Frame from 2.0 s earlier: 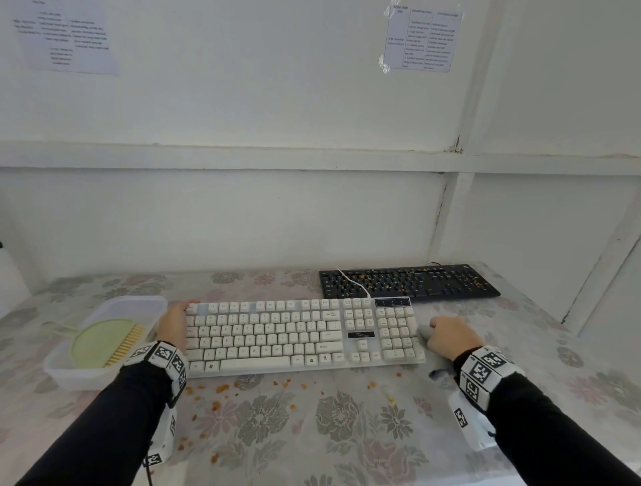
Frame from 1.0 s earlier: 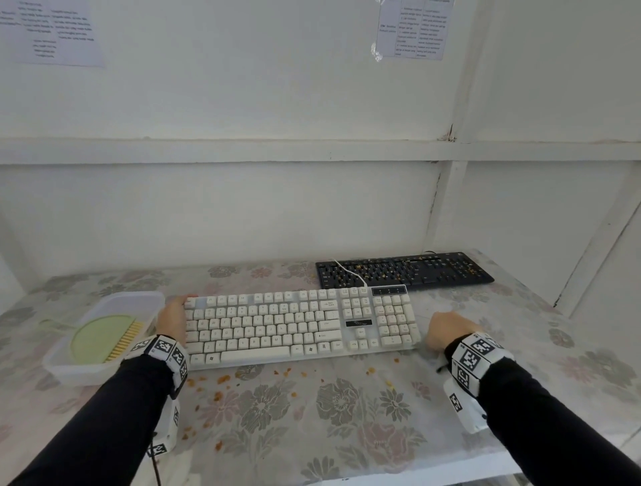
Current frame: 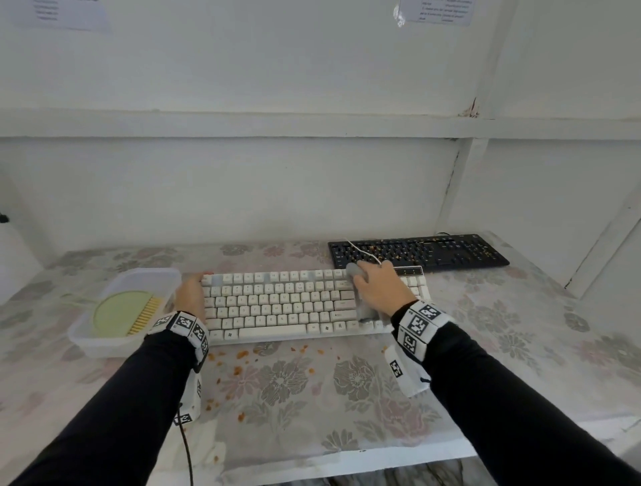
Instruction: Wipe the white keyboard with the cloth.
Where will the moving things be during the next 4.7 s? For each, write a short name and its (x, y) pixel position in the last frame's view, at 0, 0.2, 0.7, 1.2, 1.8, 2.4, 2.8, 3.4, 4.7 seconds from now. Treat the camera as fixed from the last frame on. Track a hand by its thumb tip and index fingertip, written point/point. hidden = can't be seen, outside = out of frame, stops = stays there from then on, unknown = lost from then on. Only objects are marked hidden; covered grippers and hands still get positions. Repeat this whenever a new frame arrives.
grey cloth: (359, 288) (353, 308) (316, 298) (302, 281) (298, 324) (302, 316) (283, 330) (266, 328) (231, 337)
right hand: (355, 274)/(356, 265) (356, 310)/(352, 288) (319, 307)/(321, 268) (311, 289)/(313, 257) (303, 318)/(303, 312) (305, 309)/(294, 307) (287, 327)/(277, 321) (264, 341)/(259, 318) (237, 327)/(229, 325)

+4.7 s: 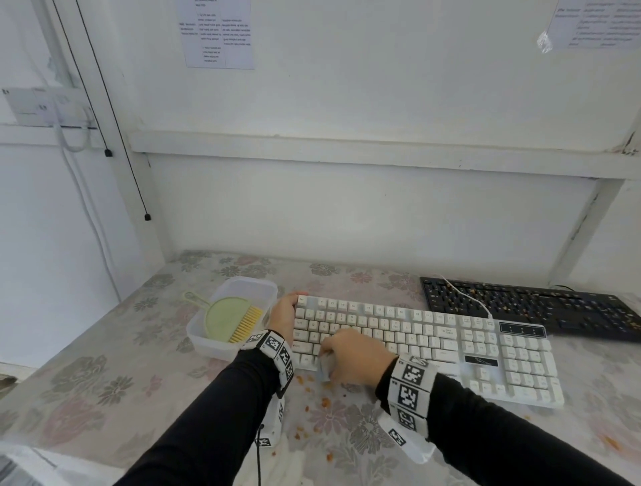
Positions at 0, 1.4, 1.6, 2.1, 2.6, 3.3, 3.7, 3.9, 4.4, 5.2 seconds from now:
grey cloth: (324, 366) (297, 307) (296, 322) (313, 358) (314, 322) (302, 312) (296, 329) (296, 338) hidden hidden
right hand: (332, 358)/(323, 353) (306, 306)/(298, 300) (302, 322)/(293, 316) (317, 341)/(316, 341) (319, 320)/(311, 318) (310, 314)/(297, 302) (306, 329)/(296, 319) (303, 333)/(293, 328) (283, 347)/(285, 334) (297, 329)/(291, 316)

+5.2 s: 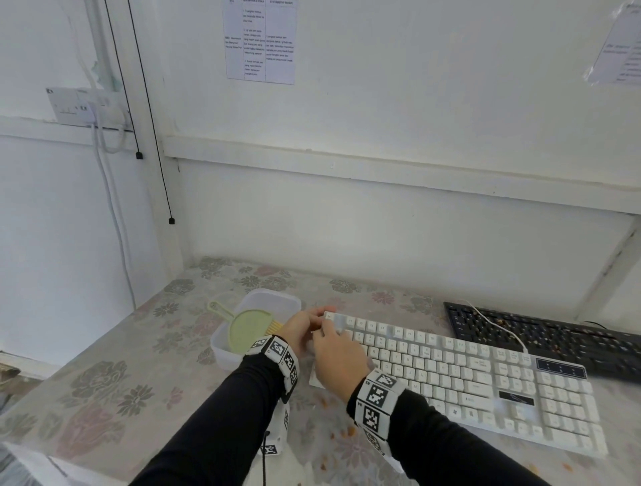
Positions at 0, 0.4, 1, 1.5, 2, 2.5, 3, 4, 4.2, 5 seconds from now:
grey cloth: hidden hidden hidden hidden (309, 349) (326, 331) (304, 364) (330, 345) (343, 389) (400, 372)
right hand: (325, 351)/(319, 336) (309, 357)/(310, 345) (310, 351)/(312, 342) (314, 351)/(312, 333) (320, 342)/(314, 337) (334, 329)/(331, 326) (313, 356)/(309, 348) (337, 345)/(330, 338) (355, 382)/(341, 383) (403, 370)/(391, 372)

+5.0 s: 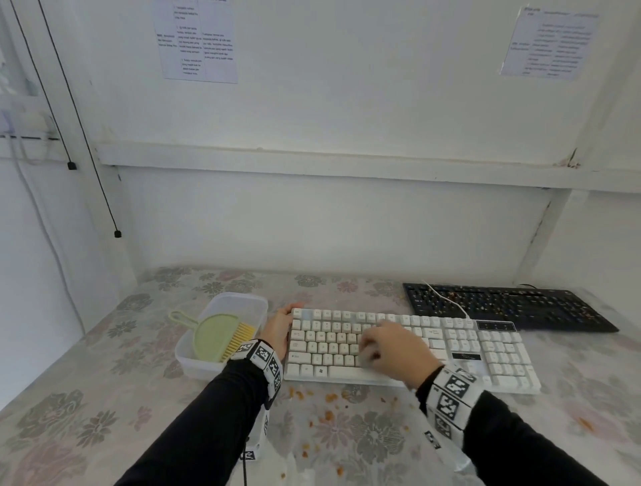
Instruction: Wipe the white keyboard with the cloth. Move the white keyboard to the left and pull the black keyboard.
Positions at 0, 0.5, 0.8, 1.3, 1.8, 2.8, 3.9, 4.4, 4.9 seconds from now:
grey cloth: (368, 352) (407, 379) (422, 354) (367, 379) (478, 379) (339, 328) (241, 339) (234, 328) (234, 328)
green brush with dustpan: (219, 337) (219, 337) (219, 337) (219, 337) (219, 337) (219, 337) (217, 334) (210, 333) (204, 332)
left hand: (292, 318)/(300, 312) (298, 318)/(307, 314) (300, 320)/(308, 321) (296, 321)/(294, 320) (296, 323)/(293, 323) (264, 284)/(262, 269) (187, 301)/(201, 310) (229, 276)/(220, 263) (332, 359)/(300, 330)
right hand: (370, 349)/(360, 353) (415, 373)/(398, 383) (429, 346)/(412, 348) (377, 379)/(358, 372) (486, 379)/(476, 387) (321, 289)/(326, 279) (234, 315)/(238, 324) (369, 311)/(376, 302) unknown

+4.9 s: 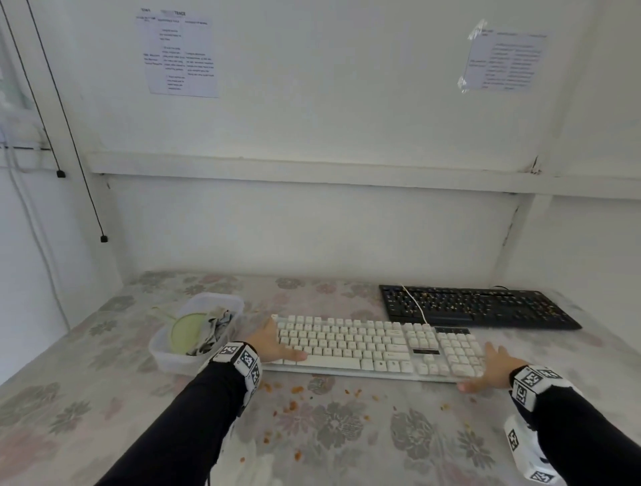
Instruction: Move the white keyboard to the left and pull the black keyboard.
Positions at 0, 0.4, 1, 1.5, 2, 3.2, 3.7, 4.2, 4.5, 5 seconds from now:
white keyboard: (375, 348) (379, 348) (349, 323) (339, 298) (324, 277) (296, 288) (296, 291) (297, 289) (289, 289) (289, 289)
black keyboard: (478, 307) (478, 307) (478, 307) (478, 307) (478, 307) (478, 307) (478, 307) (478, 307) (478, 307) (461, 311)
left hand: (303, 355)/(277, 330) (289, 377)/(280, 332) (265, 355)/(253, 316) (260, 324)/(247, 295) (248, 290)/(237, 267) (213, 286)/(210, 287) (219, 278)/(214, 280) (236, 248)/(236, 252) (332, 253)/(327, 257) (420, 305)/(385, 289)

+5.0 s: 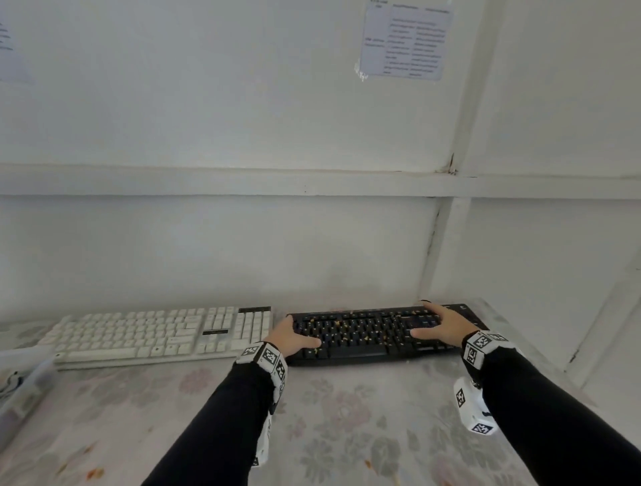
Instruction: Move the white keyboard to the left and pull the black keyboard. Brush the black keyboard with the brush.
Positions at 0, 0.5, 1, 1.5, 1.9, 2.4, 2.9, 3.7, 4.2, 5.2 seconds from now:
grey cloth: (10, 384) (10, 384) (10, 384) (10, 384) (10, 384) (10, 384) (10, 384) (10, 384) (22, 396) (46, 423)
black keyboard: (386, 333) (383, 335) (382, 335) (387, 333) (369, 339) (324, 378) (313, 411) (313, 411) (344, 411) (344, 411)
clear plastic container: (20, 393) (20, 393) (20, 393) (20, 393) (20, 393) (20, 393) (20, 393) (20, 393) (20, 393) (40, 428)
left hand: (325, 343)/(291, 320) (332, 364)/(287, 317) (325, 366)/(284, 318) (323, 365)/(288, 315) (290, 380)/(255, 323) (207, 460)/(175, 380) outside/(148, 421) outside/(158, 421) outside outside
right hand: (402, 335)/(422, 308) (467, 367)/(467, 322) (465, 365)/(471, 328) unknown

